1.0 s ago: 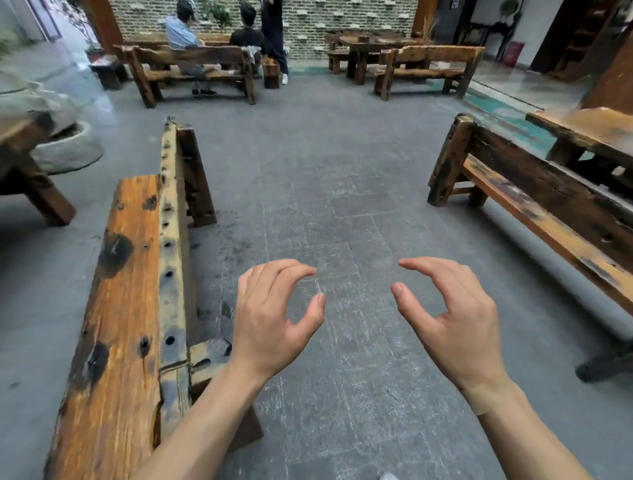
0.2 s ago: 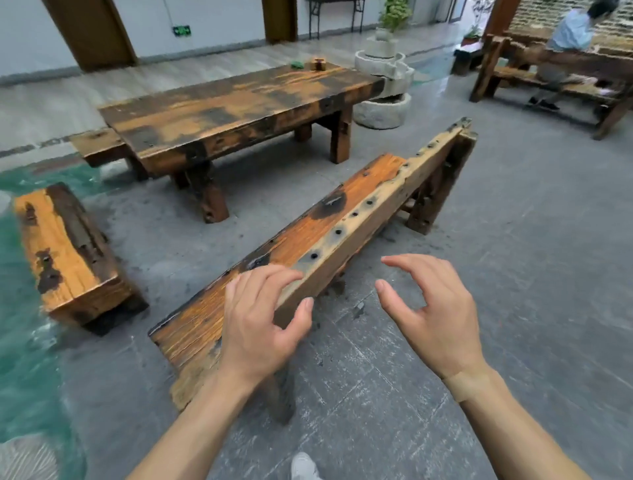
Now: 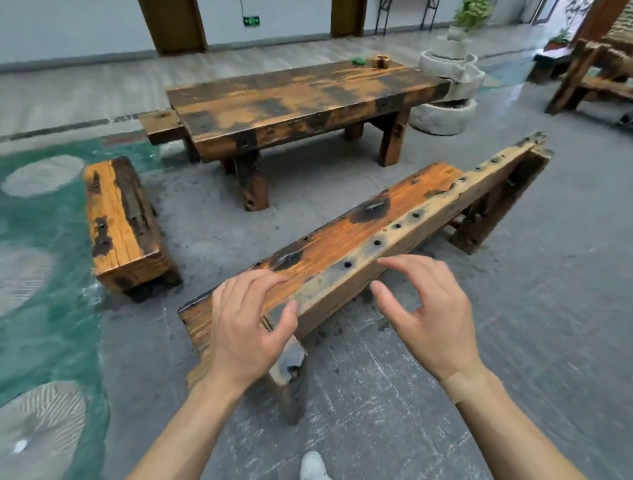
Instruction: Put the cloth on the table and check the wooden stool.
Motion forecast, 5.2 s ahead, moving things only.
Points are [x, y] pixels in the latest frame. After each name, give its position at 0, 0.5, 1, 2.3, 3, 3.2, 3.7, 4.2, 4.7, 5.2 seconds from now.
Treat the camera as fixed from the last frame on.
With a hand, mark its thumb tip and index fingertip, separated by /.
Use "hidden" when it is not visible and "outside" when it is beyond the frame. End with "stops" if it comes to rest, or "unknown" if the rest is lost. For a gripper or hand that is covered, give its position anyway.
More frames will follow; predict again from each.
long wooden bench with backrest: [381, 233] [381, 233] [381, 233] [320, 292] [313, 300] [312, 301] [303, 290] [297, 286] [271, 264] [257, 249]
left hand: [291, 298]/[284, 279] [254, 297]/[242, 286] [250, 347]/[240, 340] [229, 347]/[222, 346] [230, 350]/[224, 343] [229, 351]/[224, 344] [211, 334]/[207, 330] [207, 329]/[204, 325] [176, 296]/[175, 294] [165, 279]/[164, 277]
right hand: [378, 283]/[381, 264] [322, 260]/[320, 245] [297, 303]/[293, 293] [284, 301]/[279, 301] [288, 301]/[277, 301] [288, 301]/[277, 301] [271, 289]/[263, 289] [266, 285]/[259, 285] [236, 261]/[232, 261] [222, 249]/[219, 249]

